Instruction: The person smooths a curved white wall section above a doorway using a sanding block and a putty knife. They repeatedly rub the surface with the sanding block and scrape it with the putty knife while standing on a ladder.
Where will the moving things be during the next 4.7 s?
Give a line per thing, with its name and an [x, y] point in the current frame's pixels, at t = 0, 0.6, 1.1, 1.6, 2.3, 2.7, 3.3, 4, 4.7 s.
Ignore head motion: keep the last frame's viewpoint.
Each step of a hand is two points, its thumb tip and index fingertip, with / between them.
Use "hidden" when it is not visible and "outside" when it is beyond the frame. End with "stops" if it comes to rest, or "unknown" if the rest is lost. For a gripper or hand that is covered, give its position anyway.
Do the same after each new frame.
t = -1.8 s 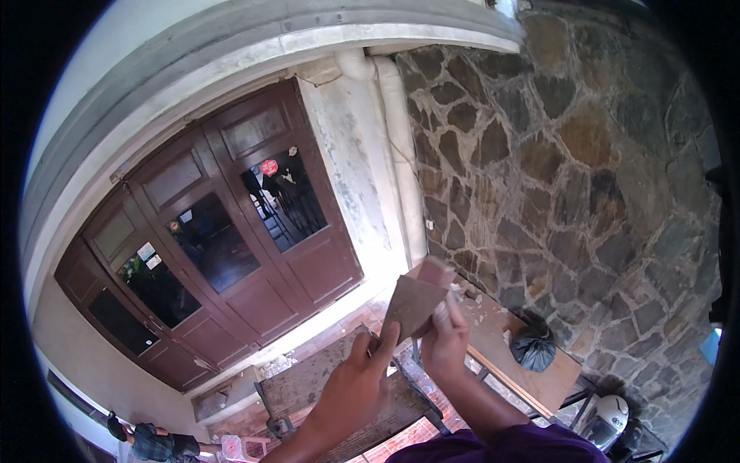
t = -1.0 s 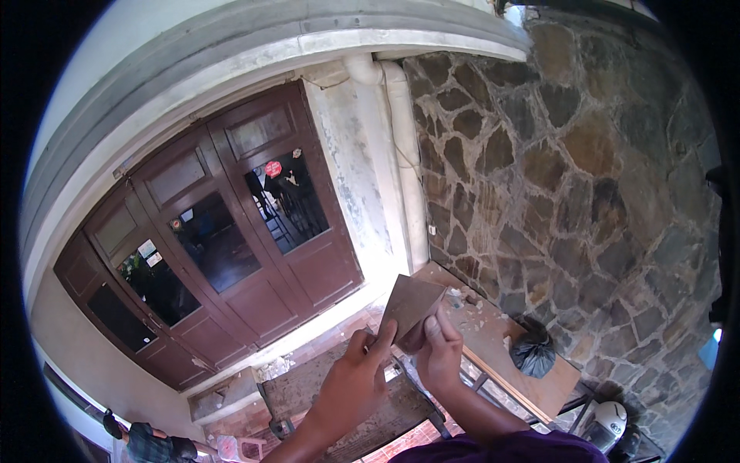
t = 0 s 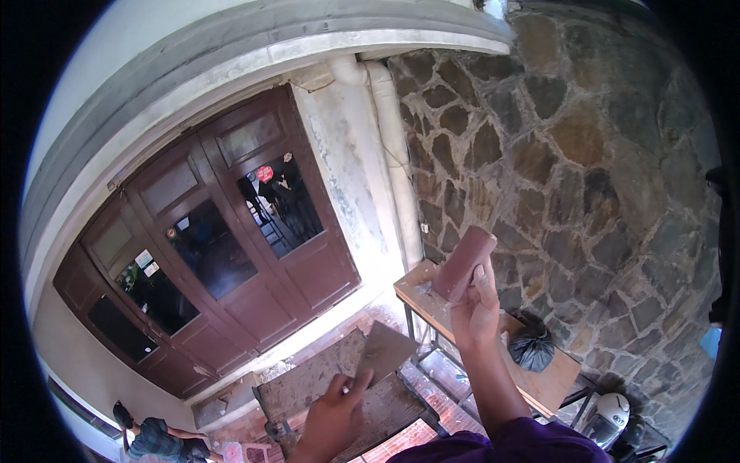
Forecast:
sanding block with reddish sandpaper: [464, 264] [427, 287] [428, 293] [442, 289] [442, 286] [455, 241] outside outside outside
metal putty knife: [373, 365] [342, 393] [347, 383] stops
left hand: [359, 401]/[367, 373] [341, 415]/[335, 405] [412, 356]/[406, 335] [418, 351]/[415, 343] [424, 344]/[417, 335] [357, 359]/[347, 352] [321, 364]/[299, 364] [331, 371]/[297, 365] [334, 367]/[300, 363]
right hand: [482, 267]/[473, 242] [454, 279]/[421, 263] [449, 307]/[431, 269] [465, 302]/[444, 265] [465, 302]/[446, 264] [463, 250]/[466, 220] outside outside outside

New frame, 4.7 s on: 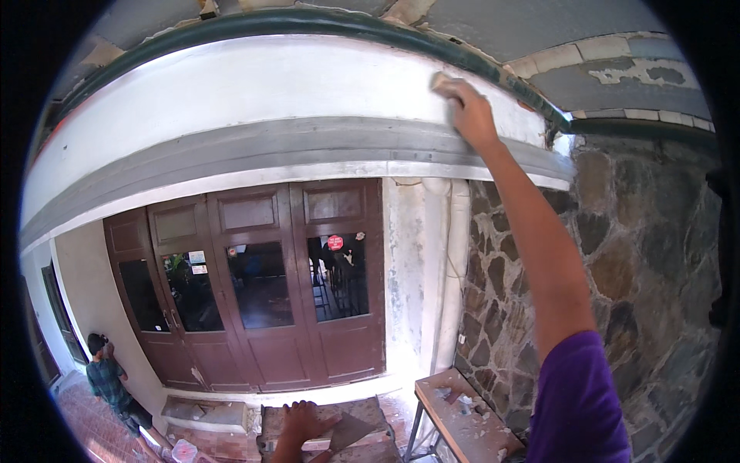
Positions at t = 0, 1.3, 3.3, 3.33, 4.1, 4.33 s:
sanding block with reddish sandpaper: [445, 87] [258, 85] [385, 70] [381, 68] [438, 96] [453, 93]
left hand: [340, 421]/[310, 407] [352, 415]/[323, 397] [342, 425]/[313, 409] [342, 423]/[313, 408] stops
right hand: [459, 104]/[451, 87] [276, 98]/[254, 88] [385, 92]/[363, 79] [387, 92]/[366, 80] [454, 108]/[440, 92] [465, 109]/[455, 90]

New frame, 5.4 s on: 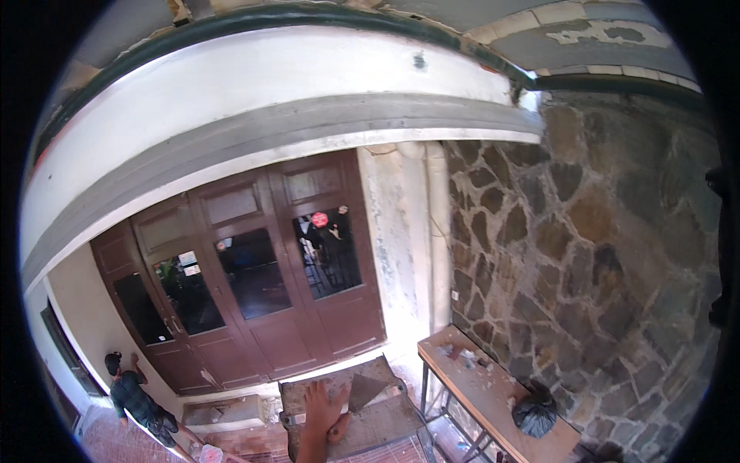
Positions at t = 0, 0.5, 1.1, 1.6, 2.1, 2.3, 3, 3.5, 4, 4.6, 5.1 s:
sanding block with reddish sandpaper: hidden [474, 399] [401, 406] [392, 410] [388, 412] [404, 400] [436, 394] [418, 396] [397, 63] [372, 49] [388, 56]
metal putty knife: [357, 399] [357, 399] [357, 399] [357, 399] [326, 390] [362, 370] [418, 389] [354, 396] [352, 377] stops
left hand: [349, 390]/[327, 381] [346, 416]/[327, 415] [351, 419]/[332, 418] [356, 414]/[339, 417] [334, 407]/[323, 402] [361, 390]/[359, 381] [403, 410]/[408, 389] [346, 416]/[343, 407] [126, 221]/[126, 180] [143, 241]/[135, 201] [155, 239]/[142, 197]
right hand: [504, 452]/[508, 451] [475, 403]/[480, 395] [391, 402]/[399, 389] [381, 413]/[390, 396] [380, 423]/[388, 408] [405, 407]/[415, 388] [435, 391]/[440, 377] [409, 413]/[421, 391] [402, 80]/[390, 55] [379, 63]/[365, 44] [393, 71]/[384, 51]

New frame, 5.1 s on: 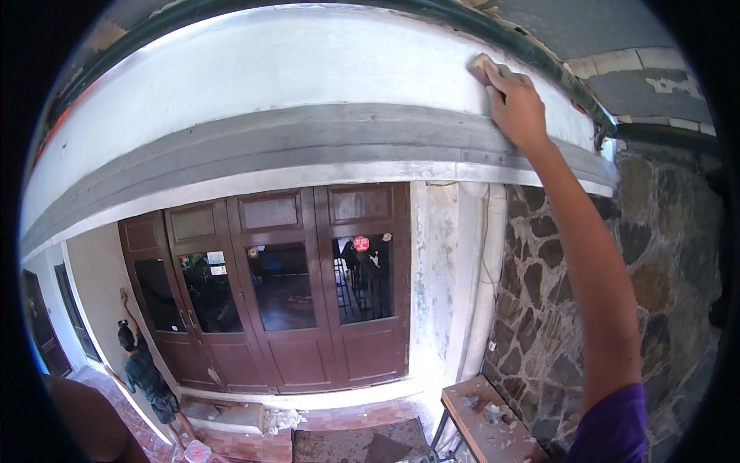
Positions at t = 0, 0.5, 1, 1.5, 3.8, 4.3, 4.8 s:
sanding block with reddish sandpaper: [484, 72] [490, 72] [504, 80] [497, 77] [429, 55] [389, 49] [484, 70]
left hand: [97, 331]/[95, 222] [108, 332]/[104, 222] outside/[357, 457] outside [51, 277]/[77, 216] unknown
right hand: [489, 91]/[480, 65] [492, 91]/[484, 68] [504, 101]/[494, 77] [504, 95]/[500, 70] [442, 77]/[426, 56] [408, 66]/[386, 48] [485, 89]/[477, 65]

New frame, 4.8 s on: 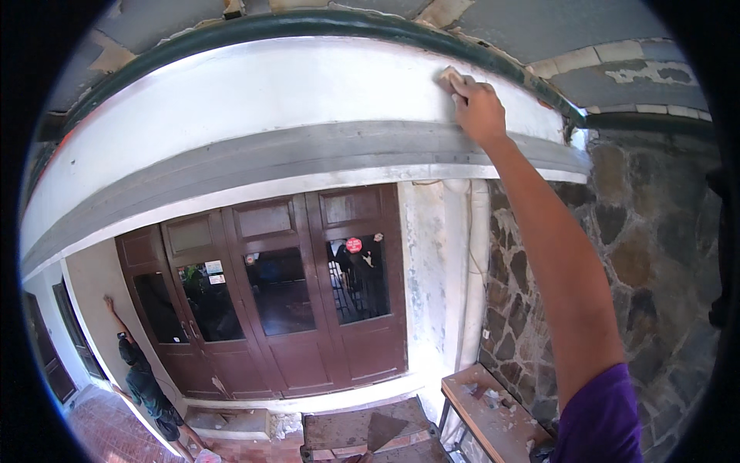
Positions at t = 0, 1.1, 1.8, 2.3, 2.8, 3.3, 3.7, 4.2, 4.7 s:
sanding block with reddish sandpaper: [452, 82] hidden [426, 432] [428, 436] [432, 437] [433, 438] [434, 444] [429, 444] [417, 448]
metal putty knife: [380, 436] [380, 436] [380, 436] [380, 436] [380, 436] [384, 438] [386, 440] [382, 437] [258, 237]
left hand: outside/[368, 457] [362, 462]/[350, 450] outside/[359, 452] outside/[360, 450] [368, 462]/[365, 450] outside/[370, 450] outside/[376, 453] outside/[367, 453] [246, 295]/[240, 269]
right hand: [453, 99]/[446, 78] [422, 447]/[429, 424] [425, 442]/[427, 427] [426, 442]/[429, 425] [429, 443]/[439, 423] [432, 443]/[441, 426] [433, 446]/[441, 428] [427, 449]/[434, 431] [420, 462]/[422, 439]

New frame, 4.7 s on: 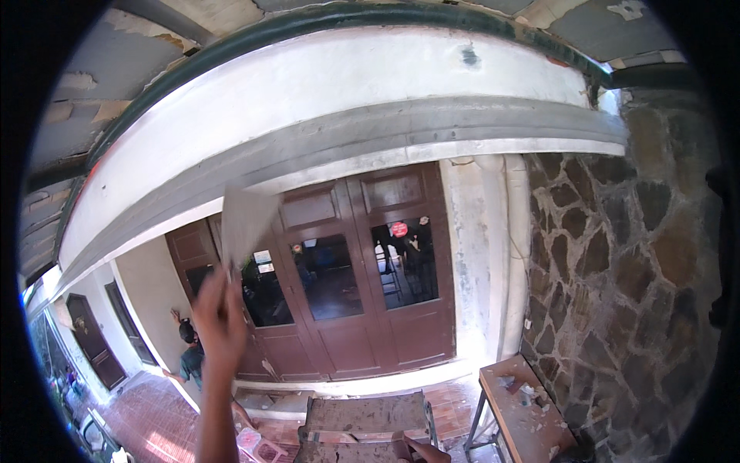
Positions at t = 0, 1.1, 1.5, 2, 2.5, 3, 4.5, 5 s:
sanding block with reddish sandpaper: [401, 446] [400, 450] [401, 449] [402, 447] [402, 447] [404, 449] [433, 446] [432, 442]
metal putty knife: [240, 237] [328, 105] [341, 104] [353, 101] [330, 85] [311, 63] [209, 145] [193, 165]
left hand: [230, 288]/[225, 265] [333, 134]/[327, 135] [349, 131]/[339, 135] [364, 137]/[354, 135] [345, 112]/[335, 115] [324, 90]/[314, 97] [205, 175]/[202, 166] [186, 202]/[187, 193]
right hand: [401, 460]/[408, 438] [396, 459]/[405, 437] [398, 456]/[407, 434] [400, 454]/[408, 433] [401, 455]/[408, 433] [401, 454]/[410, 433] [428, 449]/[441, 435] [429, 443]/[438, 429]

